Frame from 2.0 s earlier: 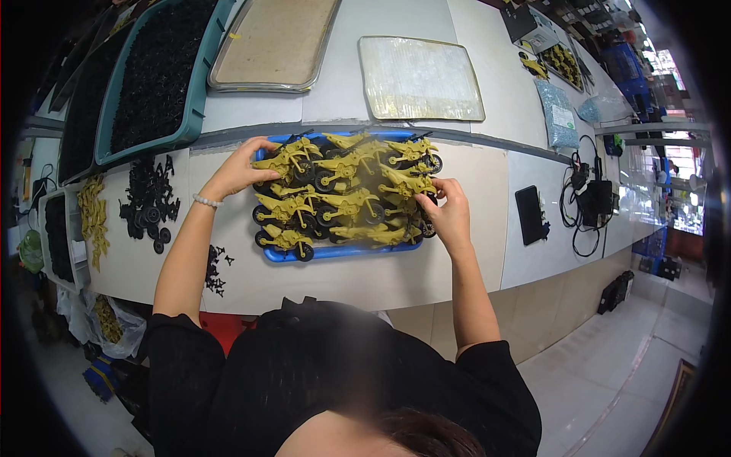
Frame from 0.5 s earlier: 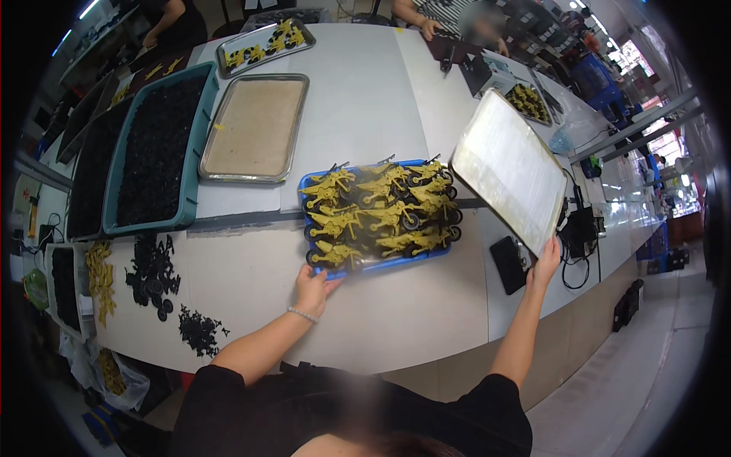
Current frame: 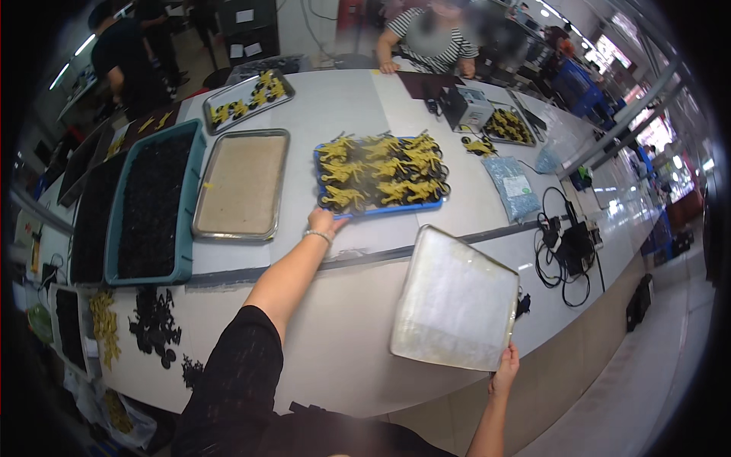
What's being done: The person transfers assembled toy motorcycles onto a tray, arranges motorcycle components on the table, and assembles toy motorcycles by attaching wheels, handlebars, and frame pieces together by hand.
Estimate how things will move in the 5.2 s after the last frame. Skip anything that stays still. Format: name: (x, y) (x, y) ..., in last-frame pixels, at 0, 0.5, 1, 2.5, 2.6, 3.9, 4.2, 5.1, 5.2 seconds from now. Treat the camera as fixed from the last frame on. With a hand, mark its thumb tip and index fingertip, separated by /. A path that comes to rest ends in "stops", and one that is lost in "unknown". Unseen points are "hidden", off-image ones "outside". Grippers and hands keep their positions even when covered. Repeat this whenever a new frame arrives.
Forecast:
blue tray of toy motorcycles: (380, 177) (380, 154) stops
shiny metal tray: (456, 302) (390, 305) (379, 300) (334, 324) stops
red plastic stool: (197, 429) (197, 429) (197, 429) (211, 437) (214, 431) hidden hidden hidden hidden
left hand: (328, 212)/(329, 204) (293, 274)/(294, 267) (243, 433)/(246, 435) (231, 439)/(207, 437) (229, 437)/(206, 435) (212, 406)/(206, 399) (226, 389)/(224, 382) (199, 399)/(202, 394) (202, 393)/(206, 385)
right hand: (507, 348)/(505, 340) (454, 331)/(454, 323) (446, 323)/(450, 314) (298, 398)/(286, 382) (301, 399)/(289, 383) (297, 394)/(293, 379) (301, 380)/(301, 367) (206, 389)/(196, 377) (208, 389)/(197, 378)

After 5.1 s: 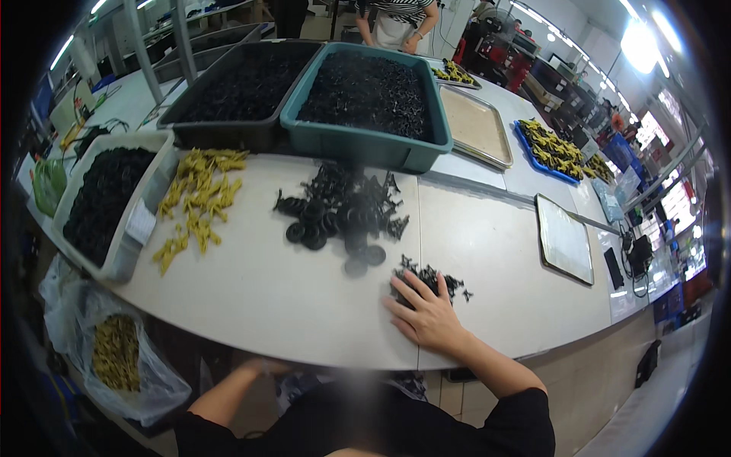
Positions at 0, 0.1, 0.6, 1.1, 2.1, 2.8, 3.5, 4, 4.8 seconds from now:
yellow motorcycle frame piece: (170, 250) (170, 250) (170, 250) (183, 240) (228, 259) (253, 273) (171, 247) stops
yellow motorcycle frame half: hidden hidden hidden hidden hidden hidden hidden (261, 250) (279, 277)
yellow motorcycle frame half: hidden hidden hidden hidden hidden hidden hidden (263, 246) (281, 274)
left hand: (288, 362)/(293, 355) (302, 353)/(313, 343) (300, 379)/(301, 371) (190, 259)/(184, 244) (226, 274)/(224, 265) (233, 276)/(235, 265) (240, 209)/(228, 189) (240, 258)/(238, 238) (230, 270)/(226, 240)
right hand: (403, 321)/(393, 301) (405, 321)/(394, 303) (411, 309)/(402, 295) (422, 298)/(421, 278) (378, 276)/(373, 266) (287, 275)/(285, 252) (382, 311)/(376, 288) (410, 282)/(407, 263) (292, 304)/(283, 269)

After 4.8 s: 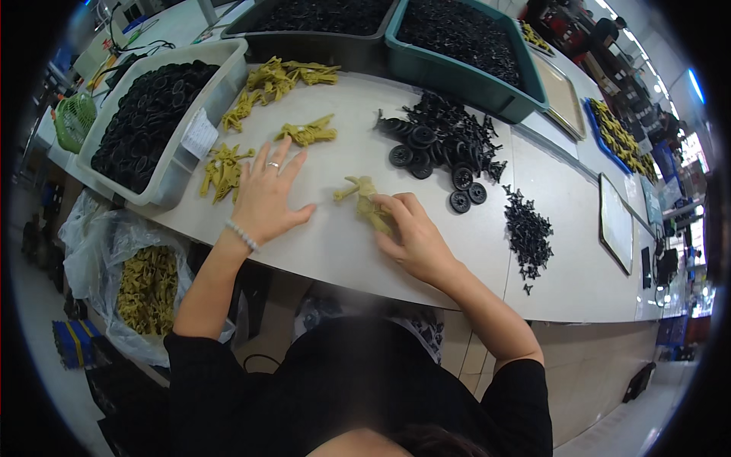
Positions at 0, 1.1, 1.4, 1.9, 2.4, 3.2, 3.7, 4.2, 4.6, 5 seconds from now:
yellow motorcycle frame half: (368, 206) (389, 243) (389, 242) (390, 245) (338, 227) (367, 225) (372, 233) (410, 250) (418, 251) (418, 251)
yellow motorcycle frame half: (371, 202) (411, 240) (406, 241) (416, 242) (429, 228) (448, 252) (392, 179) (347, 170) stops
black toy wheel: (476, 193) (476, 193) (476, 193) (476, 193) (476, 193) (476, 193) (476, 193) (479, 196) (481, 199) (448, 266)
left hand: (303, 196)/(303, 160) (390, 237)/(400, 220) (395, 239)/(400, 219) (372, 215)/(400, 220) (347, 214)/(347, 190) (370, 229)/(381, 196) (367, 264)/(371, 222) (407, 273)/(416, 253) (403, 206)/(403, 173) (391, 168)/(391, 147)
right hand: (380, 238)/(374, 197) (407, 281)/(404, 253) (407, 280)/(403, 254) (435, 269)/(429, 251) (444, 248)/(435, 239) (469, 266)/(470, 256) (407, 179)/(404, 175) (450, 187)/(449, 175) (481, 208)/(483, 186) (451, 281)/(449, 248)

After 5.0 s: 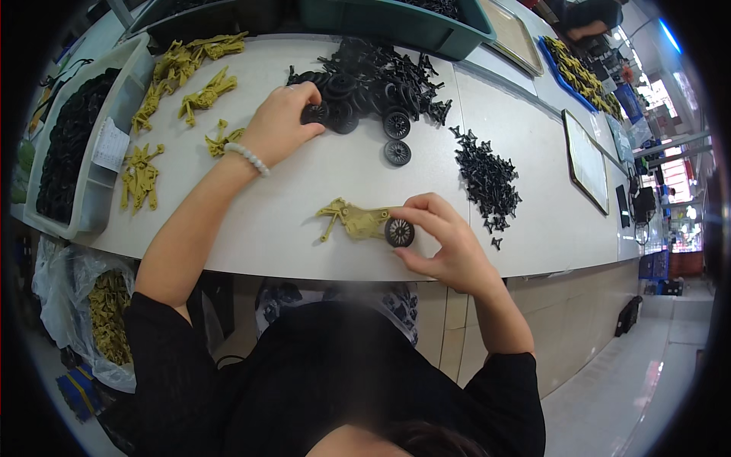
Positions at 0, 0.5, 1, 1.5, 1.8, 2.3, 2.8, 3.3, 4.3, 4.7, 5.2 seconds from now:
yellow motorcycle frame half: (359, 221) (359, 221) (359, 221) (320, 191) (306, 169) stops
yellow motorcycle frame half: (224, 142) (224, 142) (228, 144) (213, 150) (186, 143) (369, 229) (370, 229) (376, 221) stops
black toy wheel: (399, 232) (419, 210) (375, 244) (340, 211) (333, 179) (419, 228) (406, 245) (405, 243) (405, 236) stops
black toy wheel: (315, 113) (288, 183) (269, 158) (269, 158) (269, 158) (269, 158) (269, 158) (274, 157) (340, 242) (332, 243) (332, 243)
small black kickstand piece: hidden hidden hidden hidden hidden hidden (498, 244) (498, 244) (498, 244) (498, 244) (490, 228)
left hand: (318, 129)/(315, 105) (296, 205)/(291, 168) (250, 163)/(235, 126) (226, 166)/(230, 139) (192, 174)/(202, 157) (338, 240)/(362, 236) (343, 255)/(347, 221) (271, 190)/(275, 154) (333, 259)/(343, 231) (356, 256)/(362, 208) (353, 251)/(356, 210)
right hand: (406, 250)/(396, 211) (425, 226)/(421, 189) (392, 255)/(372, 227) (352, 224)/(329, 198) (346, 196)/(324, 161) (424, 248)/(420, 207) (404, 263)/(402, 230) (413, 260)/(410, 234) (454, 228)/(457, 210) (503, 240)/(506, 231) (492, 231)/(496, 229)

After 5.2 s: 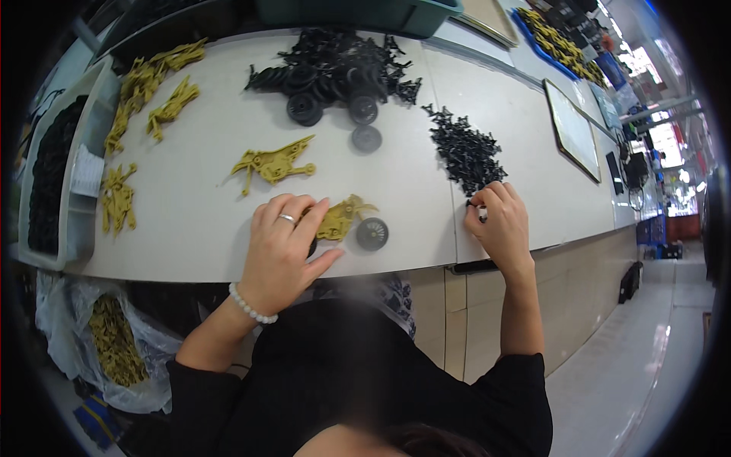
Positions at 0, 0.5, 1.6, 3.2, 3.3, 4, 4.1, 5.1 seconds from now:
small black kickstand piece: (472, 206) (421, 210) hidden hidden hidden hidden hidden hidden
black toy handlebar: hidden hidden hidden (417, 86) (419, 88) (376, 184) (370, 184) (353, 197)
left hand: (328, 247)/(324, 204) (329, 241)/(324, 206) (335, 233)/(330, 220) (359, 256)/(352, 209) (358, 256)/(352, 210) (349, 256)/(349, 236) stops
right hand: (475, 208)/(480, 206) (430, 217)/(431, 213) (366, 237)/(366, 236) (425, 83)/(422, 80) (426, 89)/(422, 84) (392, 192)/(384, 177) (386, 193)/(377, 179) (370, 198)/(366, 193)

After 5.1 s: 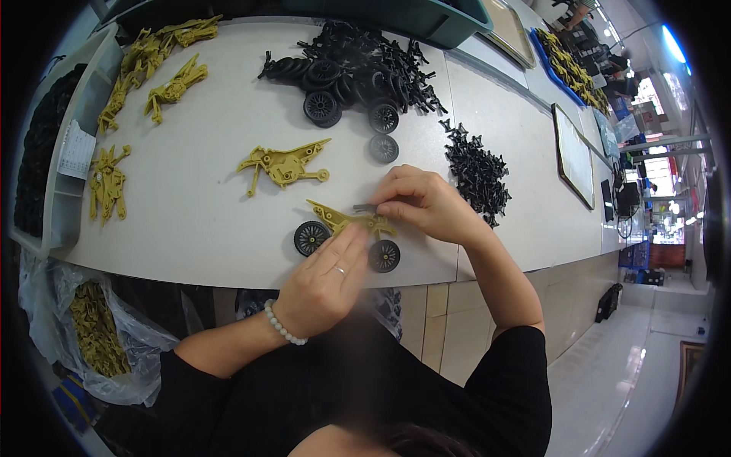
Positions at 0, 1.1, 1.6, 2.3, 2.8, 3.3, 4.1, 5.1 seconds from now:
yellow motorcycle frame half: (283, 166) (283, 166) (283, 166) (305, 177) (342, 201) (348, 230) stops
left hand: (353, 268)/(359, 248) (351, 269)/(363, 250) (281, 225)/(275, 191) (299, 183)/(301, 146) (346, 210)/(364, 191) (330, 248)/(328, 196) (330, 244)/(332, 206) (329, 246)/(331, 209)
right hand: (382, 210)/(378, 203) (454, 186)/(458, 174) (403, 158)/(411, 142) (330, 193)/(308, 117) (378, 227)/(381, 181) (385, 236)/(376, 212) (383, 235)/(374, 210) (373, 224)/(397, 195)

